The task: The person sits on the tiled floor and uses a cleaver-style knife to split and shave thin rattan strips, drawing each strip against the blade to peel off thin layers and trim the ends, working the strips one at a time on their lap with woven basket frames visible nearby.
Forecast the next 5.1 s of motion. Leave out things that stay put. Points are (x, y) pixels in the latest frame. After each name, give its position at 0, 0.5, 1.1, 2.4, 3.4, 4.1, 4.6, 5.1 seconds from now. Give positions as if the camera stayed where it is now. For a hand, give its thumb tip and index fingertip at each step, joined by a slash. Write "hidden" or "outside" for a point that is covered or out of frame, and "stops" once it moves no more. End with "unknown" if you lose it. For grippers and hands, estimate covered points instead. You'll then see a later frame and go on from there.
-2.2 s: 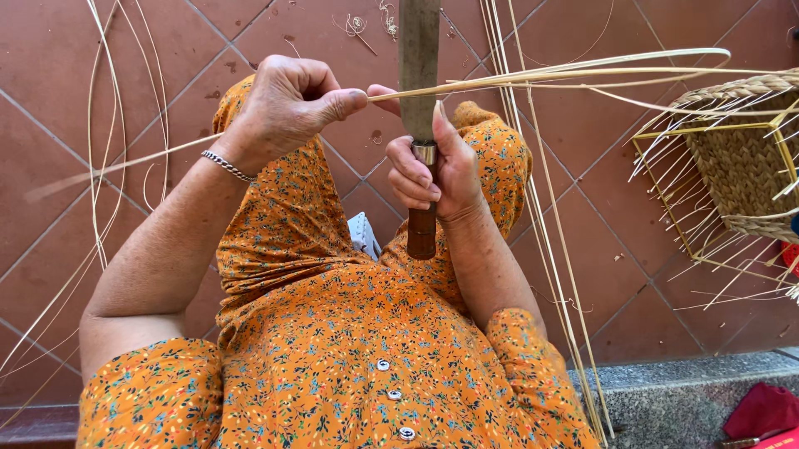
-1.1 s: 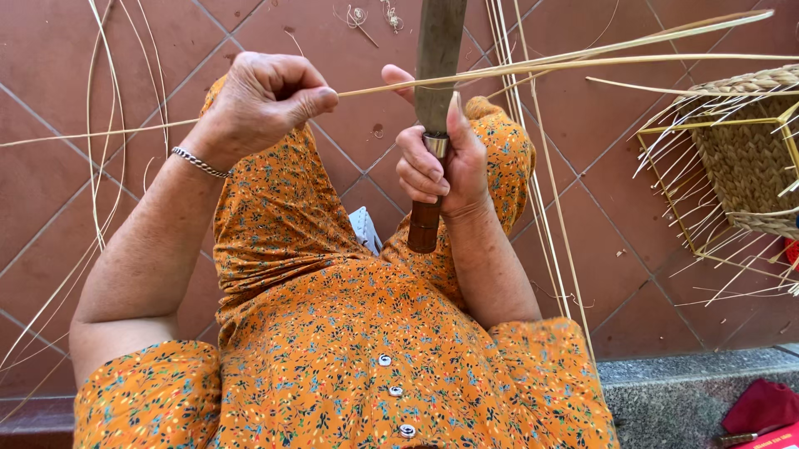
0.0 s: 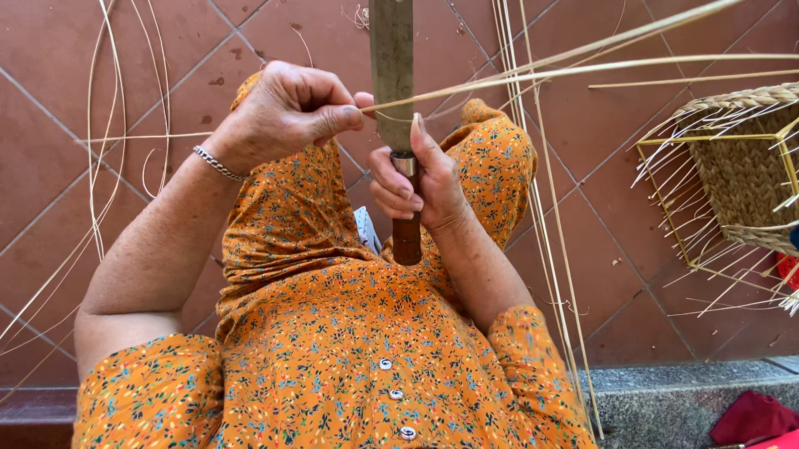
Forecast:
cleaver-style knife with wooden handle: (398, 127) (419, 115) (369, 106) (370, 116) (414, 92) (408, 92) (356, 110) (321, 109)
long pale rattan strip: (431, 95) (420, 82) (379, 68) (418, 75) (454, 41) (477, 33) (510, 44) outside
thin peeled rattan strip: hidden hidden outside (585, 14) outside (546, 5) outside outside
left hand: (358, 115)/(351, 125) (326, 109)/(322, 113) (333, 81)/(333, 92) (335, 92)/(329, 100) (286, 96)/(284, 100) (282, 98)/(284, 99) (309, 74)/(291, 44) (366, 36)/(367, 34)
right hand: (424, 114)/(363, 99) (443, 100)/(369, 83) (394, 78)/(343, 68) (394, 103)/(345, 90) (439, 75)/(380, 47) (432, 75)/(372, 51) (374, 92)/(325, 80) (333, 77)/(308, 104)

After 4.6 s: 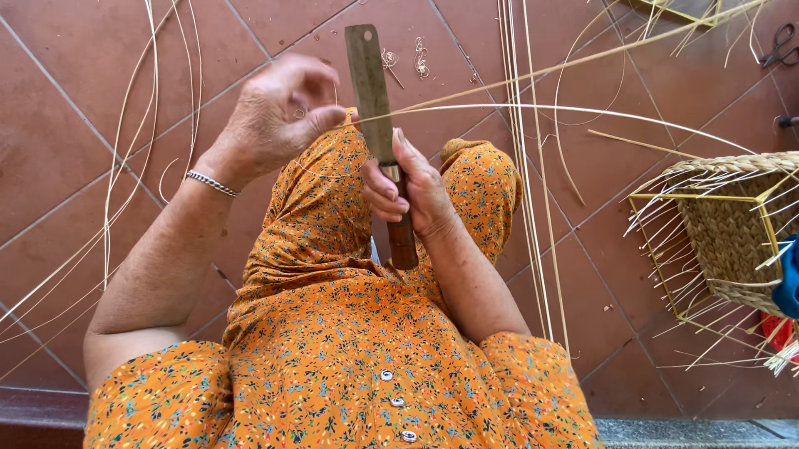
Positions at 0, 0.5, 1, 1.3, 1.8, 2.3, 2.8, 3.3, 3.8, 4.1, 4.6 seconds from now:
cleaver-style knife with wooden handle: (383, 147) (352, 144) (301, 211) (319, 195) (373, 152) (391, 141) (439, 139) (465, 154) (397, 101) (406, 89) (352, 118)
long pale rattan strip: (524, 106) (540, 70) outside outside (231, 3) (179, 6) (192, 58) (258, 6) (296, 104) (287, 123) (351, 87)
thin peeled rattan strip: (549, 69) (559, 23) (462, 0) outside outside outside outside outside (198, 40) stops
left hand: (347, 114)/(336, 87) (399, 86)/(400, 85) outside unknown
right hand: (401, 134)/(358, 119) (366, 118)/(341, 138) (269, 176)/(268, 192) (312, 189)/(284, 181) (366, 145)/(365, 148) (376, 123)/(380, 130) (433, 108)/(430, 111) (468, 128)/(463, 101) (399, 75)/(367, 34) (404, 51)/(381, 12) (350, 112)/(338, 99)

